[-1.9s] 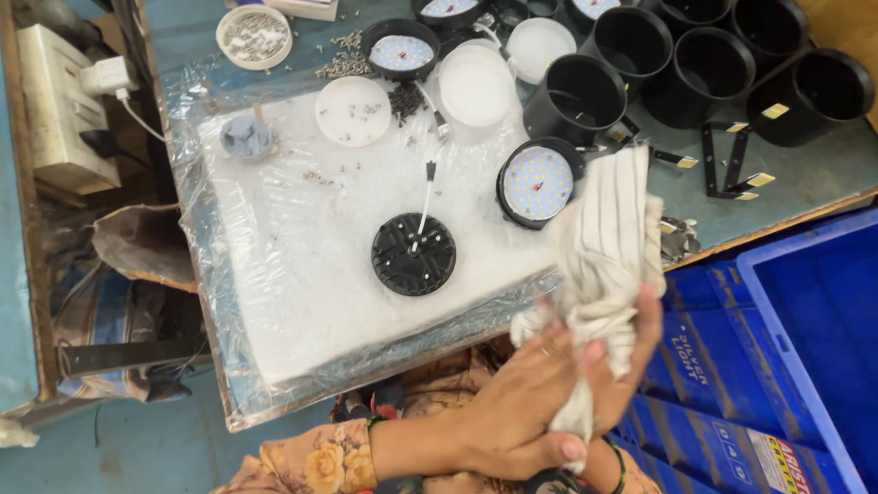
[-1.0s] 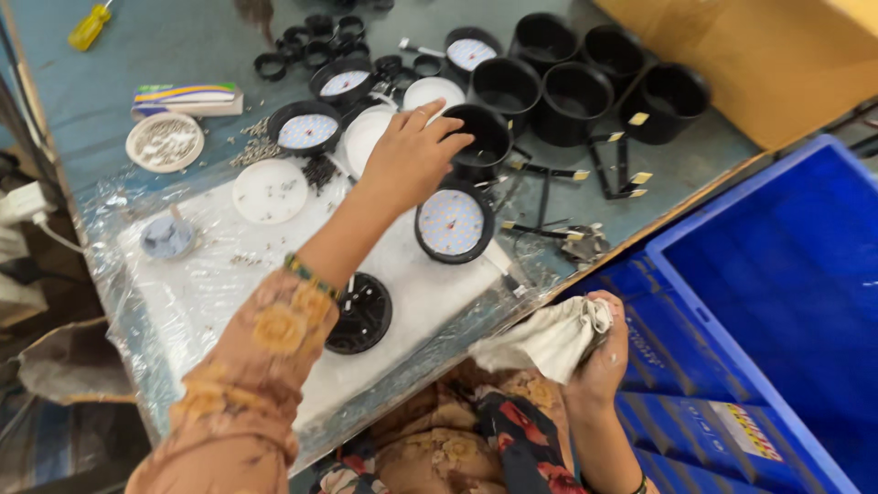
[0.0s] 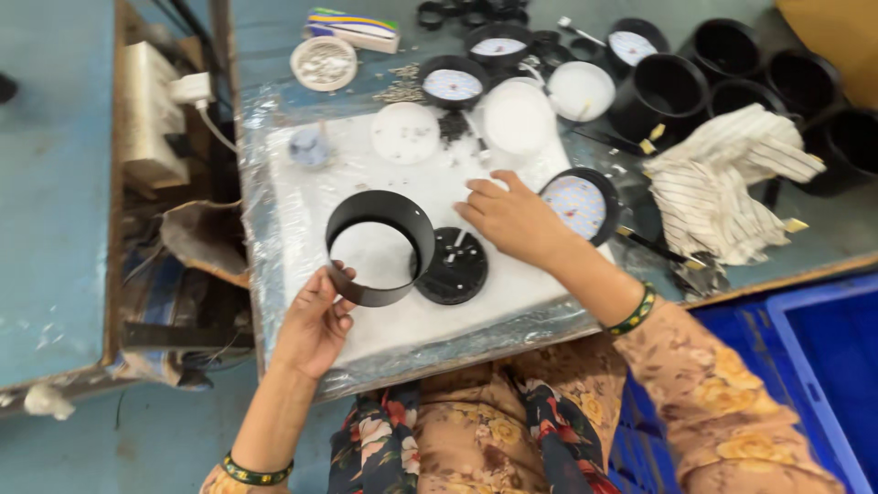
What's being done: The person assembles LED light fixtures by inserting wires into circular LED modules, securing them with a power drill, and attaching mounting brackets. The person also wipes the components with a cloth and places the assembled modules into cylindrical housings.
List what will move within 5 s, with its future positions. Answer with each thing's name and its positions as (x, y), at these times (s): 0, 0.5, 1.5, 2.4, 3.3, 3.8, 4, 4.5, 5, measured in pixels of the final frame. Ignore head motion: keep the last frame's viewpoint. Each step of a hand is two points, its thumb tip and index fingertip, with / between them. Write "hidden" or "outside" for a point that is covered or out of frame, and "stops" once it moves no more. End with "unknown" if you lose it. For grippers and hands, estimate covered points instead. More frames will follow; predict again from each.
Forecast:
black cylindrical housing: (380, 247) (390, 251) (413, 270) (416, 268) (405, 276) (404, 271) stops
black round LED module with wire: (450, 265) (510, 279) (509, 289) (514, 299) (411, 272) (419, 278) stops
left hand: (324, 276)/(338, 266) (356, 301)/(363, 298) (425, 332)/(390, 239) (428, 331)/(400, 251) (425, 341)/(380, 242) (428, 334)/(383, 242) stops
right hand: (483, 220)/(463, 207) (552, 256)/(540, 245) (542, 307)/(540, 285) (547, 308)/(551, 294) (431, 265)/(437, 257) (441, 276)/(446, 272) (445, 277)/(449, 273) (440, 287)/(444, 265) (428, 277)/(438, 270)

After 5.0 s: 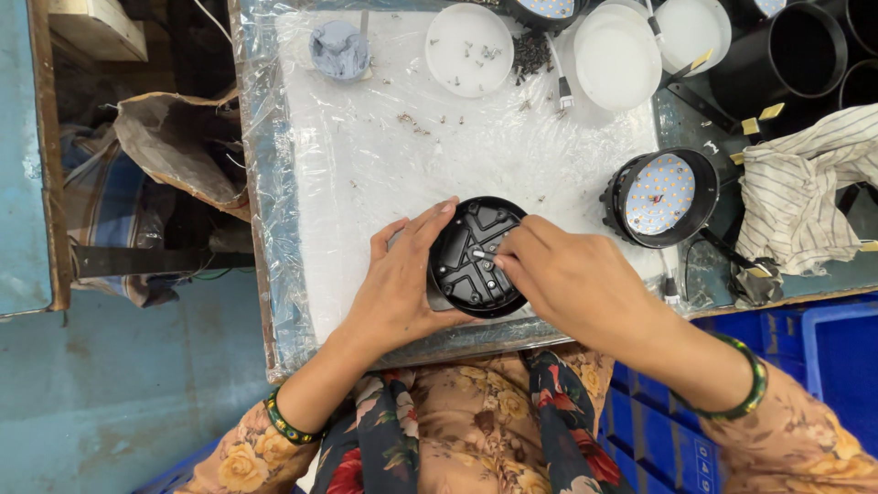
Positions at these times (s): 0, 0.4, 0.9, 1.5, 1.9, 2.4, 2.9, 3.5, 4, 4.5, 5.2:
black round LED module with wire: (480, 255) (480, 258) (492, 262) (484, 254) (483, 253) (477, 253) (466, 257) (465, 264) (468, 258) (469, 258) (478, 259)
right hand: (500, 266)/(512, 258) (513, 274)/(512, 268) (538, 258)/(544, 252) (524, 262)/(519, 255) (514, 268)/(509, 253) (503, 273)/(509, 244) (480, 266)/(488, 242) (485, 268)/(488, 249) (498, 261)/(497, 243) (494, 264)/(494, 245) (497, 284)/(496, 252)

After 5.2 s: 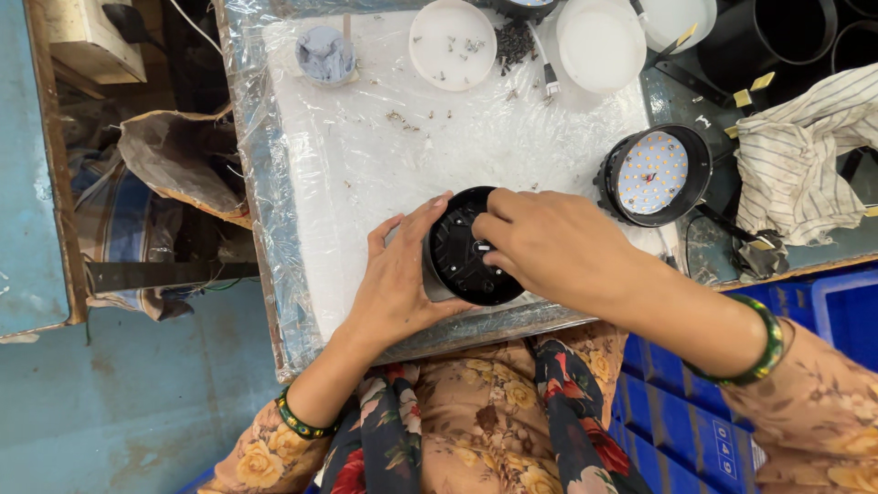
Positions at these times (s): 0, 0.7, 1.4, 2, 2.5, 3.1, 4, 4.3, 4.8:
black cylindrical housing: (476, 247) (480, 250) (480, 243) (501, 236) (499, 233) (496, 234) (487, 237) stops
black round LED module with wire: (472, 248) (470, 253) (483, 243) (502, 236) (500, 233) (497, 234) (487, 237) (486, 239) (476, 240)
black U-shaped mounting bracket: (727, 224) (727, 224) (741, 220) (795, 156) outside (790, 114) (558, 200) (738, 183) (506, 237)
black U-shaped mounting bracket: hidden hidden hidden hidden (763, 125) (749, 209) stops
left hand: (480, 309)/(439, 205) (480, 308)/(441, 207) (478, 308)/(435, 200) (510, 297)/(462, 206) (507, 297)/(464, 207) (507, 297)/(461, 208) (493, 297)/(442, 208) stops
right hand: (492, 271)/(489, 240) (481, 271)/(459, 234) (746, 231)/(767, 209) (858, 145)/(845, 146) outside (868, 24)/(816, 48) (561, 201)/(562, 170) (697, 205)/(702, 158) (517, 254)/(506, 201)

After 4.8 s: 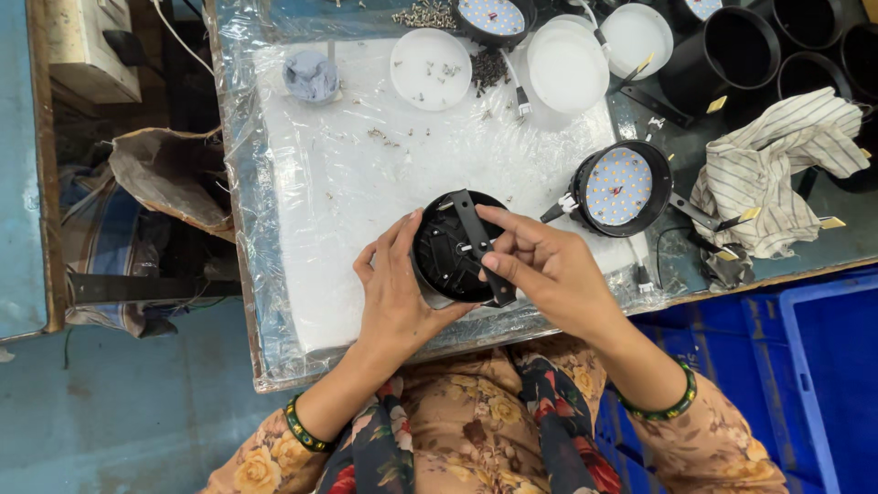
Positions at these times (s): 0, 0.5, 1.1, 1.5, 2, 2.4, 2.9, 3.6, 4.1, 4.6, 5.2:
black round LED module with wire: (454, 248) (455, 248) (456, 251) (456, 253) (456, 252) (456, 256) (456, 256) (458, 257) (460, 258) (464, 251) (470, 228)
black U-shaped mounting bracket: (481, 246) (485, 235) (484, 242) (479, 246) (479, 243) (471, 246) (467, 243) (468, 244) (472, 247) (468, 247) (466, 229)
left hand: (477, 308)/(415, 215) (480, 308)/(415, 215) (493, 332)/(411, 203) (488, 313)/(429, 197) (485, 319)/(430, 195) (447, 237)/(436, 187) (429, 194)/(451, 189) (449, 202)/(458, 193) (452, 206)/(456, 198) (421, 246)/(399, 187) (472, 290)/(492, 248)
right hand: (490, 259)/(479, 211) (494, 248)/(483, 205) (493, 258)/(484, 215) (489, 260)/(477, 218) (484, 256)/(471, 217) (476, 259)/(463, 220) (478, 287)/(480, 235) (472, 316)/(479, 271) (473, 315)/(483, 281) (562, 379)/(566, 381) (730, 425)/(698, 397)

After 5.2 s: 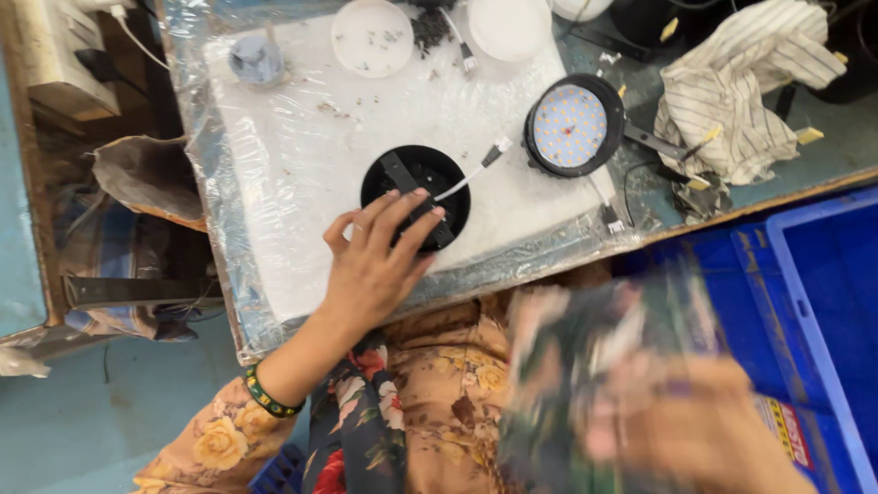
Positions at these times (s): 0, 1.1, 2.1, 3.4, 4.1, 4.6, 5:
black cylindrical housing: (414, 199) (437, 218) (434, 212) (435, 212) (435, 215) (432, 215) (442, 204)
black U-shaped mounting bracket: (414, 196) (431, 180) hidden hidden hidden hidden hidden
left hand: (429, 256)/(435, 210) (422, 218)/(412, 197) (454, 254)/(431, 161) (462, 254)/(416, 162) (462, 251)/(421, 165) (459, 248)/(421, 174) (462, 244)/(425, 177)
right hand: (671, 355)/(641, 332) (458, 278)/(484, 165) (448, 266)/(450, 151) (453, 183)/(455, 169) (447, 181)/(442, 175) (450, 186)/(436, 178) (480, 135)/(493, 100)

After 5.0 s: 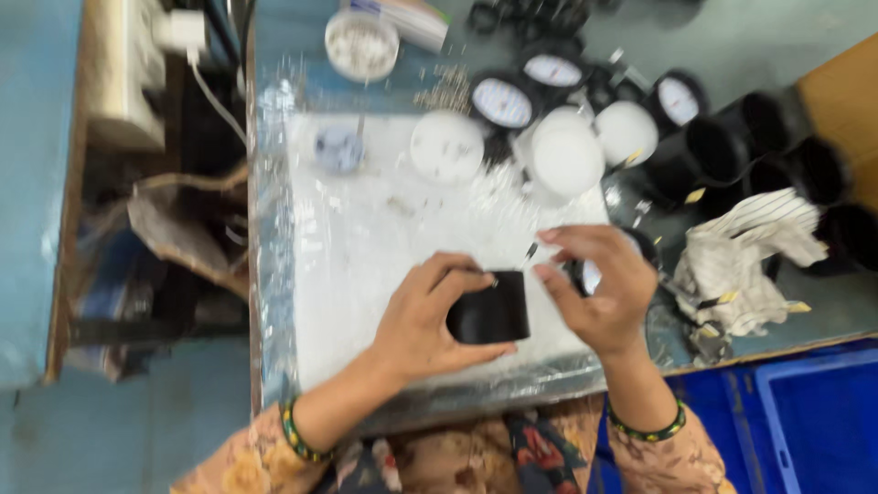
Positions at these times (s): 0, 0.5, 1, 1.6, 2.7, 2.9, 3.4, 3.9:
green electric screwdriver: hidden outside (718, 217) (683, 221) (655, 226) (652, 225) (641, 211) (634, 210)
small silver screw: (494, 281) (495, 282) (486, 270) stops
left hand: (505, 348)/(483, 282) (514, 347)/(486, 283) (503, 334)/(478, 270) (503, 332)/(476, 268) (506, 327)/(471, 262) (505, 325)/(471, 260) (507, 327)/(472, 257) (511, 332)/(474, 254)
right hand: (544, 260)/(561, 233) outside (658, 223)/(652, 213) (645, 221)/(643, 212) (610, 236)/(611, 213) (602, 241)/(604, 217) (590, 214)/(596, 195) (587, 214)/(586, 201)

